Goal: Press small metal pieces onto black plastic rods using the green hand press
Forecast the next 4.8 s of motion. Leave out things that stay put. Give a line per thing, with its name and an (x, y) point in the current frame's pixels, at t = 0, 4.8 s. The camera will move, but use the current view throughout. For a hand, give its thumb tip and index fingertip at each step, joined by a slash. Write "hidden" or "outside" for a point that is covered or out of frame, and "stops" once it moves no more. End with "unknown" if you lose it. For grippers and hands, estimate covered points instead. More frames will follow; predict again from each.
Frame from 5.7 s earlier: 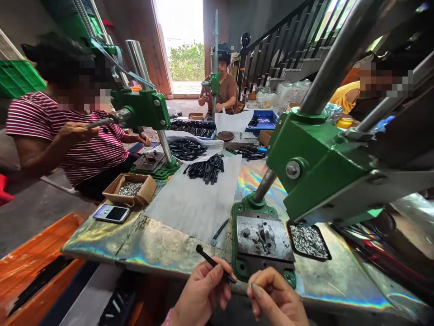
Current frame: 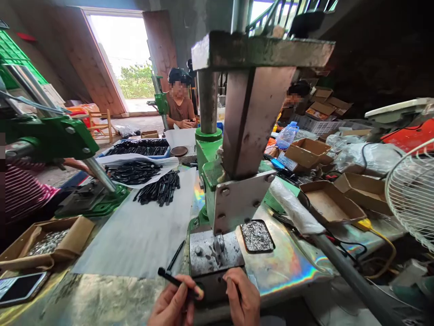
black plastic rod: (178, 283) (194, 252)
left hand: (187, 284)/(193, 285) (202, 247)/(208, 257)

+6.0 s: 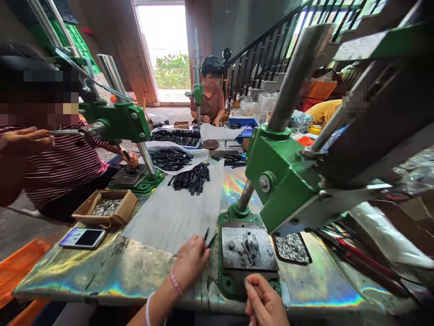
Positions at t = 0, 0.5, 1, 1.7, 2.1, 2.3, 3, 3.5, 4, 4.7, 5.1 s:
black plastic rod: (210, 244) (206, 272) (204, 290) (220, 285) (227, 285) (227, 284) (225, 282) (239, 256) (269, 243) hidden hidden
small metal piece: hidden hidden hidden (264, 296) (244, 308) (240, 308) (241, 301) hidden hidden hidden hidden
left hand: (205, 249)/(205, 253) (199, 272)/(196, 276) (211, 288)/(213, 288) (225, 281)/(227, 287) (226, 278)/(231, 287) (226, 279)/(230, 287) (230, 283)/(231, 287) (237, 257)/(238, 261) (264, 233)/(260, 241) (264, 236)/(262, 240) (262, 236)/(259, 246)
right hand: (244, 282)/(242, 291) (295, 246)/(292, 242) (294, 236)/(295, 241) (267, 292)/(266, 300) (245, 305)/(246, 311) (242, 304)/(243, 312) (242, 300)/(243, 303) (266, 272)/(264, 282) (265, 269)/(263, 279) stops

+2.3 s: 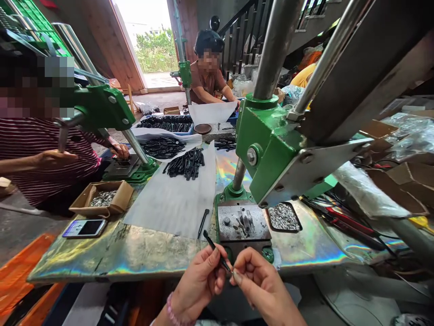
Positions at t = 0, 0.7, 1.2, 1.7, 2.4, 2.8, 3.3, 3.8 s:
black plastic rod: (218, 253) (217, 251) (229, 228) (258, 214) hidden hidden hidden hidden
left hand: (220, 249)/(225, 256) (223, 253)/(226, 256) (230, 230)/(231, 234) (255, 207)/(252, 215) (256, 210)/(254, 215) (254, 210)/(251, 219) (252, 208)/(247, 221) (253, 207)/(251, 215)
right hand: (234, 268)/(236, 275) (234, 264)/(237, 268) (258, 241)/(256, 249) stops

